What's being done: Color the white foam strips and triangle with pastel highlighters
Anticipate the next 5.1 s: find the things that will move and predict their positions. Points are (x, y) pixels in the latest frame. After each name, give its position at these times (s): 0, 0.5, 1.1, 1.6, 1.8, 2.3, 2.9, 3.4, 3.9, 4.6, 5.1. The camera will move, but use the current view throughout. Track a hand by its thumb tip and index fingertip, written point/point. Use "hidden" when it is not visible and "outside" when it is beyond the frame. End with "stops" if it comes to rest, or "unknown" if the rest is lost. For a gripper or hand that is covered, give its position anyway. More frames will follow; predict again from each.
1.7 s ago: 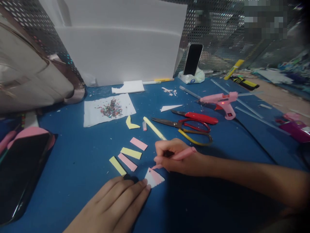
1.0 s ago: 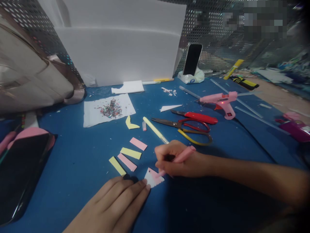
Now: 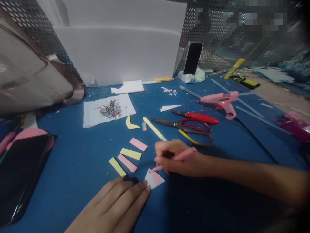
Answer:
left hand: (138, 215)/(151, 191) (140, 216)/(151, 191) (141, 220)/(151, 192) (135, 208)/(151, 191) (133, 208)/(151, 191) (130, 206)/(151, 191) (139, 216)/(151, 192) (138, 217)/(151, 192) (137, 213)/(151, 191) stops
right hand: (155, 166)/(167, 170) (154, 167)/(168, 169) (154, 168)/(169, 170) (154, 167)/(171, 169) (155, 166)/(171, 169) (155, 162)/(171, 167) (155, 164)/(173, 170) (155, 162)/(173, 168) (155, 163)/(174, 170) (156, 166)/(174, 171) (155, 166)/(169, 169)

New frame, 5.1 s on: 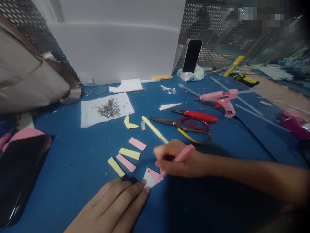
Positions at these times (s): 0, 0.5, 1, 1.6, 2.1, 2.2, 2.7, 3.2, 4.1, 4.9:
pink highlighter pen: (178, 160) (177, 160) (180, 156) (182, 153) (180, 158) (180, 158) (181, 155) (175, 158) stops
left hand: (134, 213)/(150, 192) (134, 217)/(148, 197) (136, 219)/(148, 197) (132, 208)/(148, 193) (128, 212)/(148, 195) (128, 215)/(149, 196) (132, 221)/(151, 198) (131, 214)/(152, 197) stops
right hand: (153, 165)/(168, 168) (153, 169)/(165, 170) (156, 164)/(169, 168) (161, 152)/(157, 157) (157, 163)/(154, 166) (158, 162)/(154, 166) (165, 147)/(158, 158) (156, 158)/(167, 165) (155, 158)/(167, 163) (155, 159)/(168, 167)

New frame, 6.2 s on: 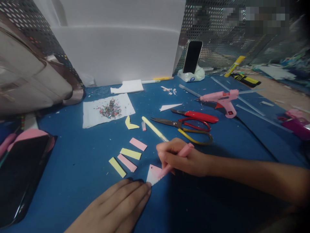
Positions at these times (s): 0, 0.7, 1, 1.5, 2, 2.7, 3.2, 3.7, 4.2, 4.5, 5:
pink highlighter pen: (177, 159) (177, 158) (177, 160) (175, 161) (173, 160) (171, 158) (171, 158) (172, 158) stops
left hand: (130, 214)/(152, 197) (131, 214)/(152, 196) (131, 214)/(151, 197) (131, 214)/(151, 196) (130, 214)/(151, 198) (131, 218)/(151, 197) (137, 215)/(151, 194) (134, 216)/(151, 195) (137, 222)/(151, 195) stops
right hand: (158, 155)/(170, 168) (157, 156)/(168, 169) (156, 160)/(167, 169) (155, 162)/(164, 169) (155, 164)/(162, 169) (155, 163)/(162, 168) (154, 165)/(162, 168) (154, 162)/(163, 167) (155, 162)/(166, 169) (155, 163)/(167, 170) (155, 165)/(163, 171)

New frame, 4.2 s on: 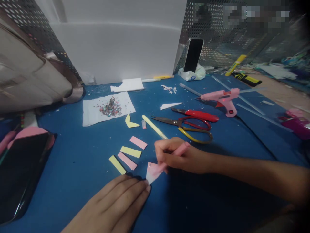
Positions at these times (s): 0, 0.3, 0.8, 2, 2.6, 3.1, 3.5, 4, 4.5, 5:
pink highlighter pen: (173, 157) (174, 159) (174, 158) (174, 158) (174, 155) (175, 155) (175, 154) (174, 151) (172, 149) (172, 148)
left hand: (137, 219)/(151, 192) (138, 217)/(151, 193) (137, 219)/(150, 192) (136, 218)/(151, 192) (135, 217)/(151, 192) (136, 220)/(151, 191) (136, 224)/(149, 192) (137, 228)/(150, 192) (137, 226)/(150, 193) (138, 225)/(150, 191)
right hand: (156, 160)/(166, 167) (155, 160)/(166, 168) (155, 163)/(163, 169) (155, 162)/(166, 168) (156, 158)/(166, 167) (155, 152)/(167, 166) (157, 150)/(167, 166) (158, 146)/(168, 165) (159, 144)/(167, 163) (159, 142)/(167, 162)

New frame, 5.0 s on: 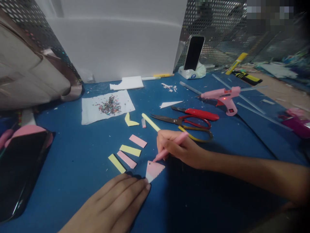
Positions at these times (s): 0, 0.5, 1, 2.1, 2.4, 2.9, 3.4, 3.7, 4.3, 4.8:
pink highlighter pen: (172, 146) (172, 148) (173, 151) (173, 153) (175, 153) (171, 151) (173, 151) (172, 153) (169, 158) (167, 160)
pink and white foam triangle: (154, 170) (154, 170) (153, 170) (153, 170) (153, 170) (153, 170) (155, 179) (155, 181) (154, 182) (155, 185)
left hand: (137, 223)/(150, 190) (137, 226)/(150, 191) (136, 224)/(150, 191) (140, 228)/(151, 190) (142, 227)/(151, 191) (131, 209)/(149, 190) (126, 195)/(146, 183) (126, 195)/(146, 182) (128, 195)/(146, 184) (143, 217)/(160, 211)
right hand: (159, 141)/(167, 161) (158, 144)/(165, 162) (156, 149)/(165, 165) (158, 145)/(167, 164) (160, 144)/(171, 164) (158, 158)/(144, 151) (158, 154)/(146, 155) (157, 158)/(146, 158) (158, 169)/(148, 168) (159, 175)/(147, 170)

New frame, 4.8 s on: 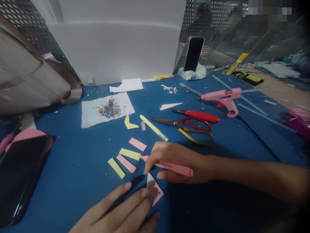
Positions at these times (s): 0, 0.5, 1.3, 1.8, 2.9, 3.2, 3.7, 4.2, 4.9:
pink highlighter pen: (168, 165) (170, 163) (173, 156) stops
pink foam strip: (126, 163) (126, 163) (133, 154) (133, 160) (101, 178) (103, 176) (120, 162) (121, 167) (125, 169)
left hand: (143, 224)/(161, 218) (137, 220)/(149, 203) (148, 200)/(142, 164) (134, 176)/(131, 144) (104, 186)/(97, 152) (107, 183)/(99, 152) (130, 171)/(122, 144) (126, 174)/(121, 144) (138, 185)/(135, 156)
right hand: (159, 181)/(147, 175) (157, 171)/(152, 171) (158, 159)/(153, 166) (161, 160)/(156, 168) (163, 160)/(155, 168) (163, 161)/(156, 168) (162, 160)/(156, 169) stops

